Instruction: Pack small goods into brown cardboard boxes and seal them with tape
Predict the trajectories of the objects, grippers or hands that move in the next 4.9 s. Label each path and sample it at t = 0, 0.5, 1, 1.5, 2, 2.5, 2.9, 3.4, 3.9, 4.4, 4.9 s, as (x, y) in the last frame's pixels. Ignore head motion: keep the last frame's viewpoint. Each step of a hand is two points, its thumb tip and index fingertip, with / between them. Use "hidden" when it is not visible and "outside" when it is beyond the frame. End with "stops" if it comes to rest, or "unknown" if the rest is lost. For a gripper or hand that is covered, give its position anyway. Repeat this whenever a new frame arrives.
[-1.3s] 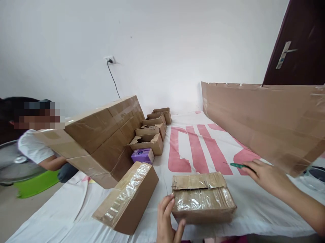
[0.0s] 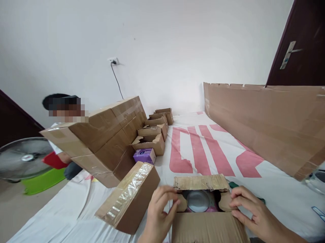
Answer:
green utility knife: (244, 192) (244, 192) (244, 192) (244, 192) (244, 192) (244, 192) (236, 176) (220, 184) (215, 183) (220, 190) (213, 190)
left hand: (176, 200)/(179, 199) (181, 207)/(185, 180) (181, 207)/(186, 181) (181, 204)/(185, 180) (181, 205)/(186, 182) (180, 204)/(185, 183) (183, 202)/(186, 181) (182, 204)/(185, 182) (183, 205)/(184, 181) (182, 206)/(185, 182) (183, 202)/(183, 183)
right hand: (234, 210)/(233, 211) (213, 181)/(206, 177) (194, 178)/(187, 181) (193, 179)/(188, 178) (197, 175)/(191, 176) (233, 173)/(233, 178) (243, 182)/(235, 172) (235, 186)/(220, 182) (227, 183)/(214, 178) (232, 193)/(218, 189) (224, 192)/(211, 185)

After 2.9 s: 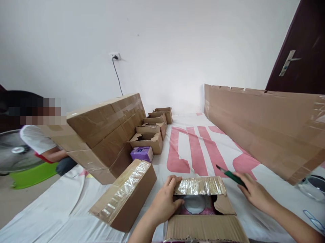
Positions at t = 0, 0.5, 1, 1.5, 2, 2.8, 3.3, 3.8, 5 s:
wide taped cardboard box: (202, 211) (201, 210) (201, 209) (201, 209) (202, 204) (200, 203) (200, 203) (200, 208) (199, 208)
green utility knife: (234, 178) (219, 184) (214, 183) (219, 190) (211, 189) (215, 180) (235, 189) hidden hidden
left hand: (179, 201)/(183, 181) (179, 203)/(183, 181) (180, 204)/(182, 181) (179, 206)/(182, 182) (180, 201)/(180, 182) (192, 186)/(190, 187) (189, 184)/(190, 187) (185, 183)/(188, 187) (181, 185)/(186, 189)
right hand: (239, 184)/(231, 174) (232, 187)/(218, 183) (224, 184)/(212, 178) (229, 194)/(215, 189) (221, 193)/(209, 186) (227, 185)/(217, 180) (227, 178)/(225, 176) (193, 188)/(198, 192) (193, 187)/(197, 191)

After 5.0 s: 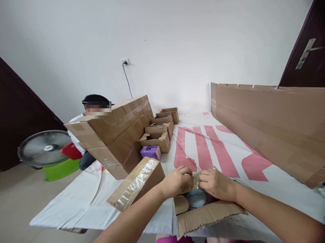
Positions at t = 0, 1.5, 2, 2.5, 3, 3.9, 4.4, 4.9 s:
wide taped cardboard box: (206, 205) (204, 198) (204, 198) (204, 198) (203, 195) stops
green utility knife: hidden (245, 188) (245, 188) (245, 188) (238, 185) (224, 220) (219, 211) (223, 213)

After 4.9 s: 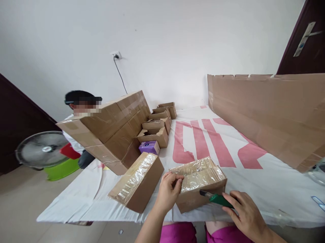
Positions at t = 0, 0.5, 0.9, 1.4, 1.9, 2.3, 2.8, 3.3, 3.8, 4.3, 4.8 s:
green utility knife: (219, 200) (228, 188) (219, 185) (218, 190) (218, 187) (211, 175) (242, 182) hidden hidden hidden (250, 185)
left hand: (180, 179)/(184, 180) (180, 183)/(182, 180) (179, 185)/(182, 179) (179, 185)/(181, 180) (179, 186)/(182, 181) (181, 187)/(182, 178) (181, 186)/(184, 183) (182, 187)/(185, 184) (181, 187)/(184, 183) (182, 184)/(184, 181) (182, 187)/(184, 184)
right hand: (227, 205)/(223, 195) (237, 192)/(226, 180) (226, 186)/(216, 177) (222, 188)/(218, 192) (227, 191)/(217, 181) (218, 179)/(211, 168) (243, 179)/(241, 175) (200, 185)/(197, 188) (194, 181)/(193, 183) (207, 173)/(205, 174) (201, 193)/(200, 199)

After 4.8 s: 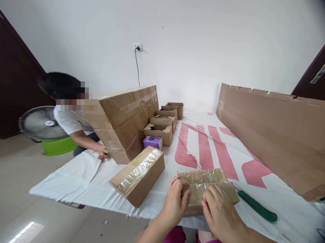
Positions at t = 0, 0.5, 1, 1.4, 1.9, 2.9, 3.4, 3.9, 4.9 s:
wide taped cardboard box: (205, 190) (204, 191) (204, 191) (204, 191) (202, 192) (207, 191) (204, 192) (209, 200) (202, 189)
left hand: (186, 190)/(189, 187) (186, 190)/(190, 188) (186, 189)/(190, 188) (186, 190)/(190, 188) (186, 190)/(187, 183) (186, 190)/(187, 185) (183, 190)/(184, 184) (190, 222)/(196, 215) (189, 213)/(194, 219)
right hand: (206, 200)/(205, 206) (203, 194)/(205, 200) (207, 202)/(202, 208) (202, 191)/(201, 197) (204, 173)/(204, 177) (222, 207)/(213, 207) (276, 232)/(271, 232) (271, 218)/(264, 217) (200, 198)/(194, 178)

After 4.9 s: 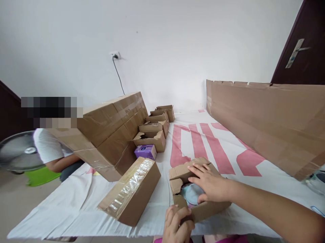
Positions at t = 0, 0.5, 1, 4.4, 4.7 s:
wide taped cardboard box: (198, 192) (196, 188) (200, 193) (189, 158) (189, 158)
long narrow taped cardboard box: (131, 190) (131, 190) (131, 190) (146, 192) (157, 200)
pink wet wipes pack: (193, 194) (196, 194) (207, 198) (206, 192) (205, 191)
left hand: (187, 221)/(193, 227) (187, 218)/(185, 209) (193, 226)/(167, 183) (130, 210)/(136, 176) (141, 218)/(149, 186)
right hand: (197, 203)/(189, 181) (201, 199)/(194, 186) (212, 198)/(199, 179) (213, 198)/(215, 181) (206, 195)/(208, 178)

